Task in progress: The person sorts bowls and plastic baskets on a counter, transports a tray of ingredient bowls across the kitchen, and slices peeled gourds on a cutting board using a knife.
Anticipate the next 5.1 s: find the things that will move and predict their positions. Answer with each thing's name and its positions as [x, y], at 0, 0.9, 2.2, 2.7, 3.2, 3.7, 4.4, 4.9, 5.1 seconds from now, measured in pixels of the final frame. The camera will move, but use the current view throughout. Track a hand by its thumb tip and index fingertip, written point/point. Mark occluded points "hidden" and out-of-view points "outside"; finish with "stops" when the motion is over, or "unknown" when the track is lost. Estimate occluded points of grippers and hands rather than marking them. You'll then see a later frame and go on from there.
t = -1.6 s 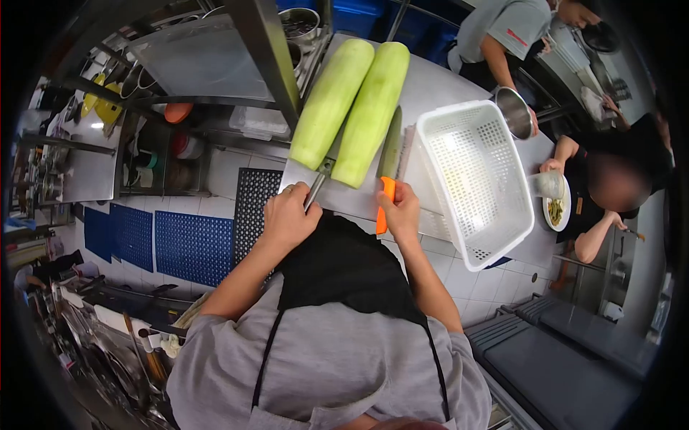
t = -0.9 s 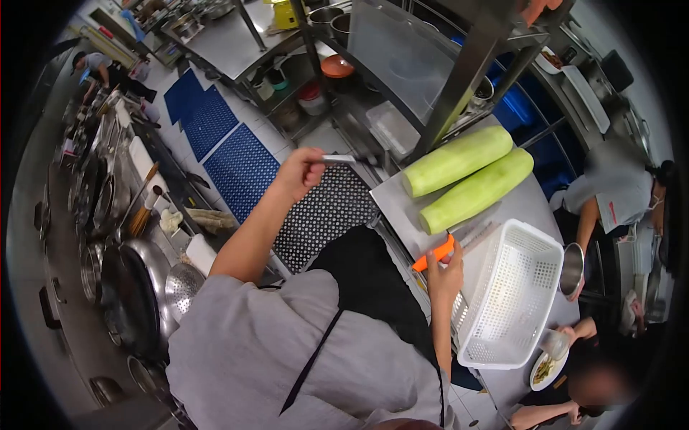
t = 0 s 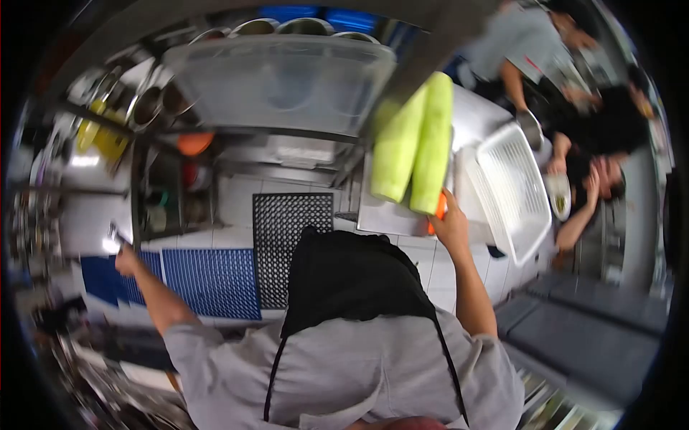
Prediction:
orange-handled knife: [440, 204] [474, 184] [456, 181] [503, 172] [507, 192] [514, 193] [534, 210] [537, 201] [538, 190]
white plastic basket: [512, 191] [515, 191] [496, 201] [494, 201] [497, 186] stops
peeled gourd: [396, 145] [396, 145] [396, 145] [396, 145] [396, 145] [396, 145] [407, 130] [445, 148] [499, 167]
left hand: [125, 242]/[125, 252] [226, 205]/[207, 199] [447, 208]/[452, 184] [480, 214]/[490, 186] [490, 224]/[489, 198] [507, 239]/[506, 222] [404, 165]/[388, 117] [433, 178]/[415, 144] [488, 209]/[458, 164]
right hand: [431, 211]/[445, 186] [508, 227]/[507, 230] [537, 249]/[536, 243] [538, 242]/[536, 234] [543, 205]/[545, 199] [519, 207]/[510, 207] [531, 234]/[535, 233] [536, 222]/[541, 224] [535, 214]/[539, 213]

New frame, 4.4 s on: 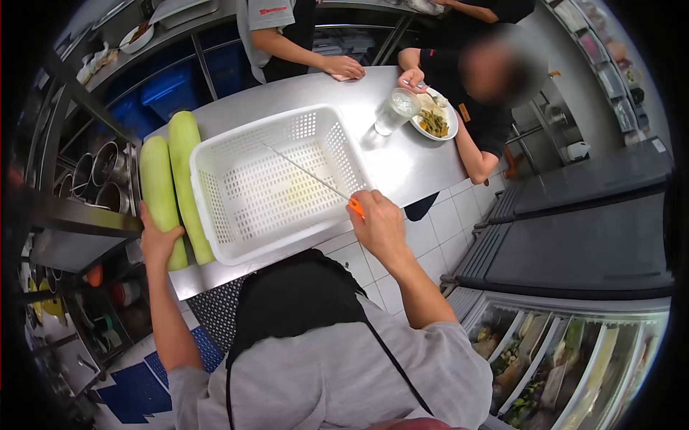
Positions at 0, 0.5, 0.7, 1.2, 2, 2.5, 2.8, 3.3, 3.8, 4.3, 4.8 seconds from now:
orange-handled knife: [321, 183] [334, 162] [332, 146] [324, 157] [332, 149] [323, 158] [292, 138] [235, 84] [216, 85] [256, 85] [341, 166]
white plastic basket: [280, 183] [280, 183] [280, 183] [280, 183] [280, 183] [262, 175] [240, 171] [197, 150] [186, 145] stops
peeled gourd: [160, 200] [150, 215] [151, 218] [243, 212] [186, 153] stops
long peeled gourd: [187, 183] [187, 183] [187, 183] [187, 183] [187, 183] [181, 195] [173, 247] [174, 279] [183, 317] [156, 279] [269, 206]
left hand: [176, 230]/[143, 201] [151, 252]/[145, 222] [148, 275]/[149, 230] [229, 254]/[227, 187] [188, 200]/[177, 179] [194, 213]/[164, 187] [188, 268]/[157, 239] [203, 306]/[160, 281] [209, 363]/[186, 325] [190, 356]/[166, 302] [261, 254]/[246, 196]
right hand: [350, 208]/[358, 203] [360, 185]/[371, 181] [355, 175]/[362, 169] [354, 166]/[353, 157] [355, 175]/[366, 170] [352, 183]/[355, 177] [329, 162]/[330, 157] [259, 104]/[263, 92] [237, 91]/[241, 81] [269, 119]/[283, 112] [349, 186]/[356, 178]

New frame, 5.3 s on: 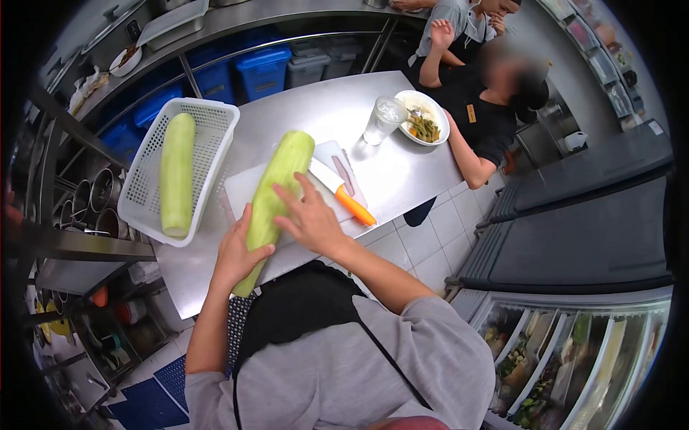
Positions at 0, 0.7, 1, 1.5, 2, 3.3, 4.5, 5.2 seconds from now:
long peeled gourd: [273, 206] [258, 218] [258, 224] [263, 231] [259, 231] [259, 231] [332, 231] [332, 231]
left hand: [269, 251]/[247, 205] [144, 255]/[143, 241] [171, 248]/[153, 220] [255, 339]/[254, 339] [360, 400]/[355, 395] outside [321, 291]/[303, 278] [418, 405]/[415, 394]
right hand: [282, 217]/[283, 186] [269, 232]/[266, 195] [279, 235]/[264, 196] [286, 219]/[259, 201] [268, 222]/[257, 193] [266, 228]/[259, 193] [418, 306]/[421, 305] outside

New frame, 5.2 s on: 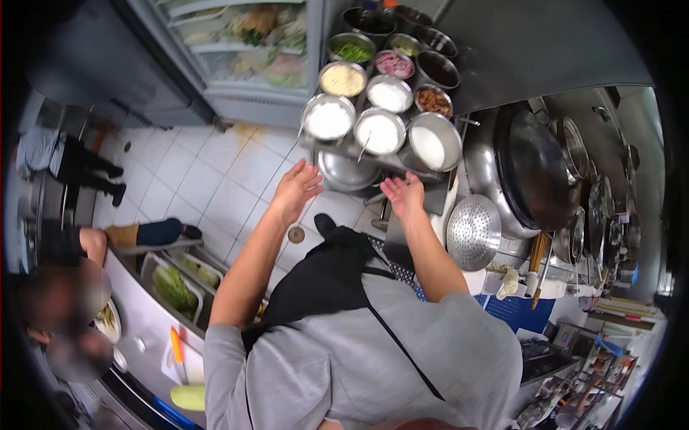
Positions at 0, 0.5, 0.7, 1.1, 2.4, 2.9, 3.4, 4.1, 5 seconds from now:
orange-handled knife: [179, 359] [179, 359] [179, 359] [179, 359] [179, 359] [179, 359] [179, 359] [182, 364] [216, 405]
long peeled gourd: [189, 398] [189, 398] [189, 398] [189, 398] [189, 398] [227, 416] [228, 407] [221, 408] [227, 410]
left hand: [306, 166]/[303, 163] [311, 135]/[306, 138] [312, 131]/[306, 137] [315, 121]/[304, 129] [248, 425]/[244, 427] outside outside [265, 401]/[253, 423] [272, 407]/[272, 424]
right hand: [405, 173]/[401, 175] [406, 168]/[406, 162] [406, 165]/[406, 160] [408, 152]/[407, 149] [217, 358]/[214, 356] [221, 401]/[205, 409] [208, 387]/[200, 398] [187, 356]/[182, 353] [213, 390]/[207, 387]

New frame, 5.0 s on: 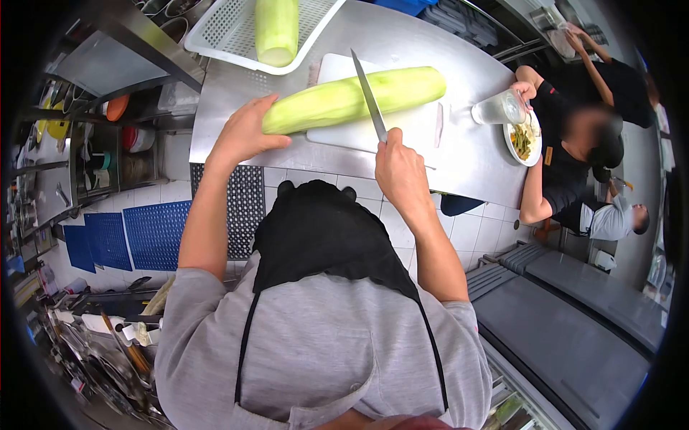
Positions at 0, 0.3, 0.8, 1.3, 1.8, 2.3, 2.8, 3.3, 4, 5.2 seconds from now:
orange-handled knife: [374, 110] [371, 107] [370, 104] [364, 124] [361, 116] [365, 117] [411, 134] [447, 121] [415, 75] [415, 75]
peeled gourd: [277, 28] [277, 28] [277, 28] [277, 28] [277, 28] [277, 28] [277, 28] [277, 28] [273, 10] [422, 99]
tapered peeled gourd half: hidden hidden hidden hidden [246, 5] [236, 15] [300, 11] stops
thick peeled gourd half: hidden hidden hidden hidden [400, 91] [400, 91] [400, 91] [392, 96] [204, 109] outside
left hand: [287, 140]/[276, 93] [326, 129]/[322, 77] [323, 125]/[323, 85] [320, 123]/[320, 80] outside [254, 8]/outside [319, 10]/[313, 3] [384, 123]/[369, 87] [191, 144]/[216, 109] [316, 10]/[291, 4]
right hand: [383, 146]/[392, 148] [384, 145]/[392, 148] [389, 150]/[392, 143] [377, 157]/[381, 151] [376, 157]/[380, 150] [376, 155]/[380, 150] [403, 175]/[412, 177] [435, 155]/[445, 143] [263, 15]/[294, 2] [447, 138]/[413, 113]

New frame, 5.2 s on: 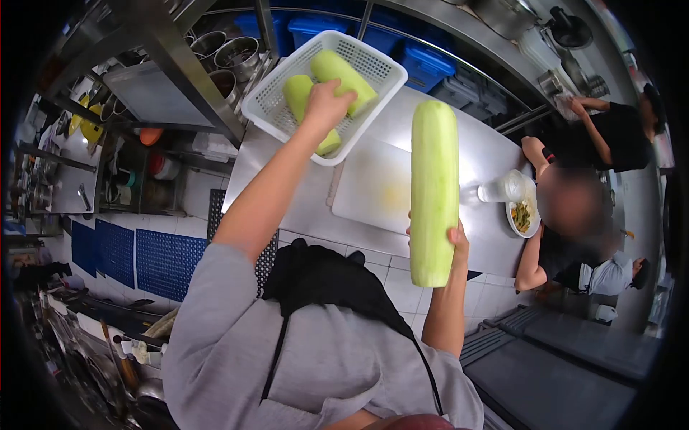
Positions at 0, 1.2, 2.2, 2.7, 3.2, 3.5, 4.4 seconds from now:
orange-handled knife: [431, 178] [431, 178] [428, 229] [410, 214] [405, 210] [407, 206] [393, 207]
peeled gourd: [434, 193] [381, 202] [384, 176] [382, 189] [383, 189] [384, 189] [390, 182]
thick peeled gourd half: [344, 81] [370, 89] stops
left hand: [352, 93]/[330, 80] [374, 240]/[359, 185] [331, 208]/[335, 160] [333, 215]/[322, 175] [336, 215]/[325, 176] [333, 216]/[324, 174] [356, 212]/[360, 158]
right hand: [451, 228]/[425, 201] [372, 218]/[388, 205] [427, 243]/[433, 241] [404, 236]/[412, 238] [401, 235]/[408, 238] [401, 236]/[409, 240] [395, 238]/[400, 236]

